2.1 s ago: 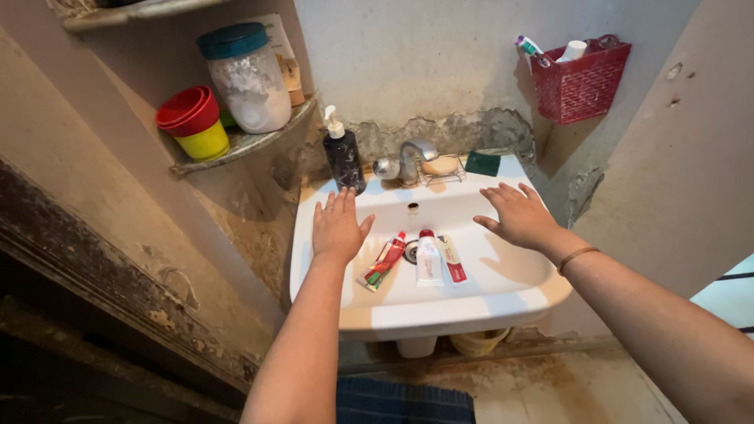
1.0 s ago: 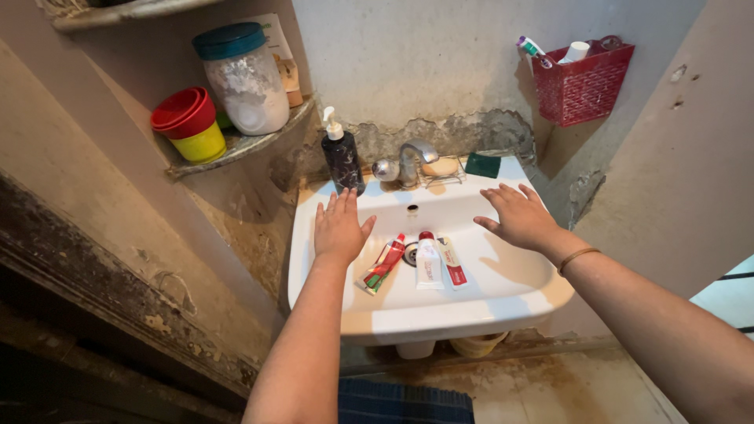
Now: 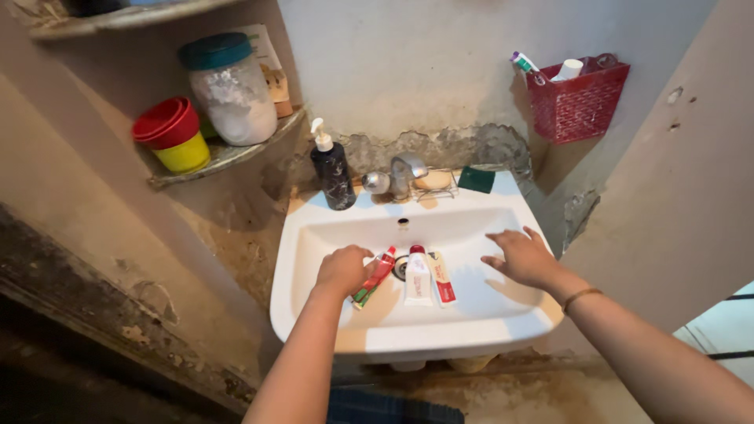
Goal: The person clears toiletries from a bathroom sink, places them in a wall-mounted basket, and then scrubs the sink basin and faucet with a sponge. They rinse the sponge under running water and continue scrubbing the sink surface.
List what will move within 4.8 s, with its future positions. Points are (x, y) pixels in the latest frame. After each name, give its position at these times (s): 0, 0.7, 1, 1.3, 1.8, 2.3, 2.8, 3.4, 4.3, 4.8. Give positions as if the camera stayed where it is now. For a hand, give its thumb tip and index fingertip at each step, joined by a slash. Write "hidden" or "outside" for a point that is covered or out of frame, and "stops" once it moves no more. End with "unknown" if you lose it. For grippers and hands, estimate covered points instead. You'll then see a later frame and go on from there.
cream and red toothpaste tube with white cap: (442, 279) (443, 300) (445, 301) (480, 232) outside (585, 55) (539, 76) stops
left hand: (376, 264)/(370, 258) (395, 270)/(391, 271) (417, 277)/(413, 273) (464, 230)/(463, 233) (543, 108)/(540, 98) (547, 92)/(542, 82) (454, 235)/(453, 245) (402, 291)/(399, 290) (404, 297)/(395, 289) (408, 290)/(395, 277)
right hand: (485, 261)/(489, 237) (443, 286)/(454, 286) (443, 293)/(454, 297) (482, 224)/(493, 233) (638, 3)/outside (590, 67)/(599, 60) (489, 221)/(493, 224) (426, 282)/(432, 277) (404, 289)/(420, 300) (420, 289)/(426, 281)

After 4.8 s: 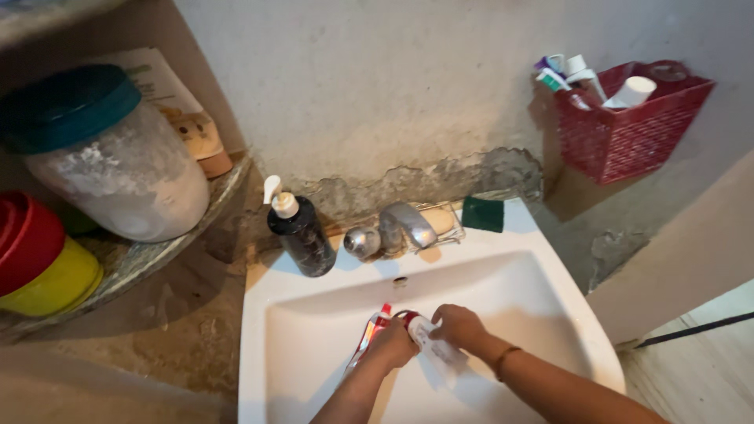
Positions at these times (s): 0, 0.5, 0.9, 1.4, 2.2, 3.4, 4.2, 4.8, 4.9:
white tube with dark red cap: (435, 343) (651, 239) outside (688, 5) (612, 62) stops
red and green toothpaste tube: (372, 332) (372, 332) (372, 332) (372, 332) (372, 332) (474, 262) outside outside outside
left hand: (420, 344)/(399, 325) (527, 280)/(521, 264) (578, 197)/(570, 186) (530, 201)/(525, 195) (353, 358)/(342, 349) (440, 287)/(440, 266) (574, 123)/(571, 119) (566, 123)/(561, 123) (564, 125)/(560, 123)
right hand: (433, 339)/(437, 325) (623, 220)/(611, 211) (720, 39)/(727, 12) (669, 38)/(689, 20) (430, 348)/(427, 341) (496, 267)/(492, 251) (670, 27)/outside (669, 34)/outside (676, 30)/outside

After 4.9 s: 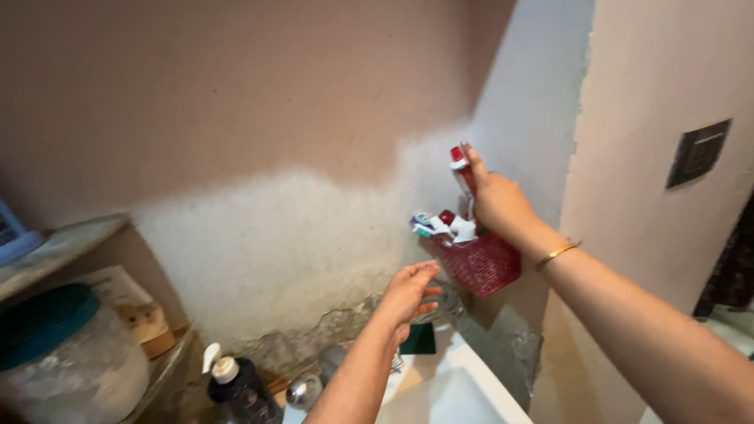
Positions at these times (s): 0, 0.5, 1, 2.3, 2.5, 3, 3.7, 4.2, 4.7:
red and green toothpaste tube: (467, 179) (465, 191) (467, 181) (453, 214) stops
clear plastic jar of white powder: (80, 365) (80, 365) (80, 365) (80, 365) (65, 363) (78, 358) (76, 398) outside outside
teal jar lid: (45, 322) (45, 322) (45, 322) (45, 322) outside (24, 329) (31, 368) outside outside
left hand: (435, 268)/(437, 266) (392, 286)/(396, 282) (342, 299)/(348, 295) (156, 413)/outside (137, 350)/outside (138, 343)/outside (146, 380)/outside outside outside
right hand: (480, 201)/(473, 144) (470, 194)/(457, 145) (474, 172)/(457, 136) (353, 325)/(349, 311) (310, 351)/(302, 334) (342, 391)/(331, 381) (344, 385)/(335, 374) outside/(331, 402) outside/(358, 421)

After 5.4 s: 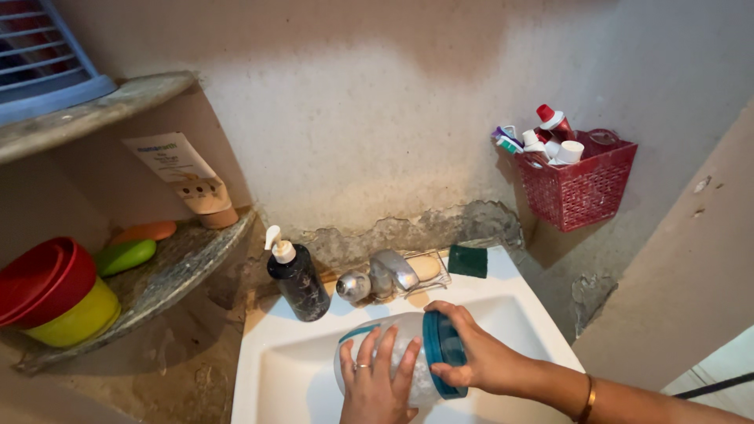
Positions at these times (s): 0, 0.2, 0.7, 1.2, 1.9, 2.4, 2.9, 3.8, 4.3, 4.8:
clear plastic jar of white powder: (389, 358) (397, 349) (401, 360) (392, 383) (365, 377) (364, 381) (361, 378) (233, 369) (258, 367) (282, 358)
teal jar lid: (445, 353) (449, 342) (459, 345) (449, 371) (466, 258) (474, 262) stops
white plastic spoon: hidden hidden hidden hidden (397, 375) (386, 383) (394, 394) (349, 339) (477, 329) (412, 336)
left hand: (413, 407)/(416, 338) (416, 403)/(416, 329) (361, 361)/(380, 344) (369, 357)/(397, 345) (301, 370)/(329, 354) (307, 364)/(348, 350) (306, 360)/(350, 345) (159, 403)/(208, 363) (187, 391)/(233, 354) (217, 378)/(258, 348)
right hand: (438, 373)/(435, 307) (438, 356)/(440, 297) (446, 332)/(444, 305) (481, 409)/(421, 351) (453, 269)/(464, 229) (401, 400)/(403, 380) (406, 377)/(373, 350) (389, 319)/(370, 320) (498, 307)/(491, 310) (446, 320)/(430, 320)

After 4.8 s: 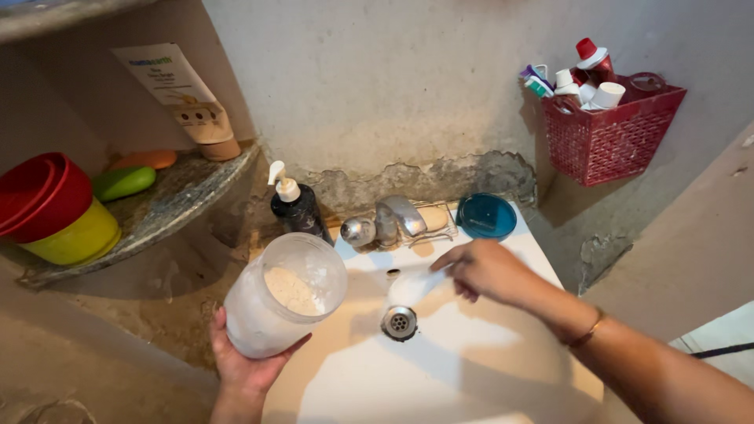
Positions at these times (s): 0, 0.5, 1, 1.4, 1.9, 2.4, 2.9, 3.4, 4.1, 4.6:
clear plastic jar of white powder: (284, 296) (254, 307) (340, 322) (345, 320) (350, 317) (350, 308) (345, 301) (347, 293) (294, 228) (168, 155)
teal jar lid: (485, 217) (485, 217) (485, 217) (483, 211) (460, 213) (399, 300) (389, 296) (388, 286) (309, 168) (137, 79)
white plastic spoon: (416, 285) (405, 277) (369, 297) (385, 311) (390, 307) hidden hidden hidden hidden hidden
left hand: (219, 310)/(260, 285) (186, 331)/(230, 300) (277, 320)/(320, 300) (278, 321)/(315, 307) (283, 315)/(320, 302) (302, 298)/(336, 292) (296, 293)/(333, 283) (297, 288)/(330, 280) (223, 265)/(276, 227) (181, 234)/(152, 208)
right hand: (453, 272)/(436, 270) (440, 274)/(410, 264) (378, 294)/(368, 267) (467, 228)/(496, 173) (454, 257)/(468, 166) (436, 337)/(376, 301) (424, 347)/(377, 309) (415, 324)/(367, 274) (285, 265)/(336, 191) (138, 179)/(213, 94)

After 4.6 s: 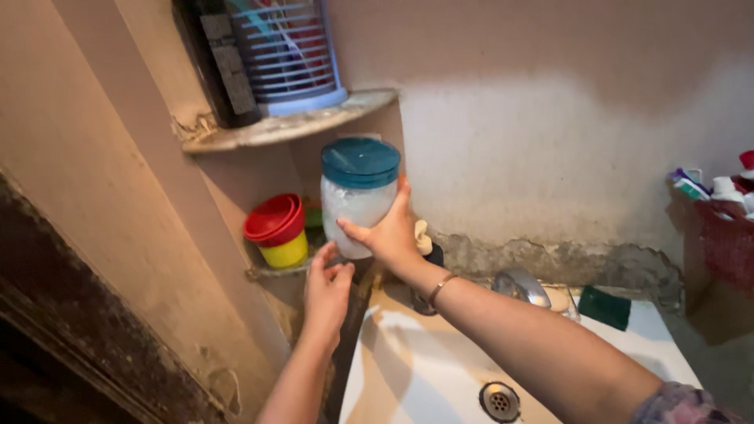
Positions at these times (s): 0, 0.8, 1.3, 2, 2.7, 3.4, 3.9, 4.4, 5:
clear plastic jar of white powder: (359, 210) (333, 211) stops
teal jar lid: (360, 160) (322, 169) stops
green scouring sponge: (604, 307) (604, 307) (604, 307) (617, 304) (580, 380) (444, 384) (409, 370) (422, 393) outside
left hand: (351, 267)/(335, 245) (304, 262)/(282, 268) (518, 377)/(516, 368) (508, 416)/(500, 404) (428, 374)/(420, 368) (363, 360)/(357, 342) (369, 353)/(368, 331) (371, 352)/(368, 329) (369, 347)/(367, 327)
right hand: (343, 223)/(400, 173) (361, 238)/(395, 189) (646, 329)/(638, 321) (618, 335)/(618, 318) (594, 393)/(582, 379) (456, 402)/(440, 398) (415, 391)/(401, 380) (440, 423)/(424, 416) outside

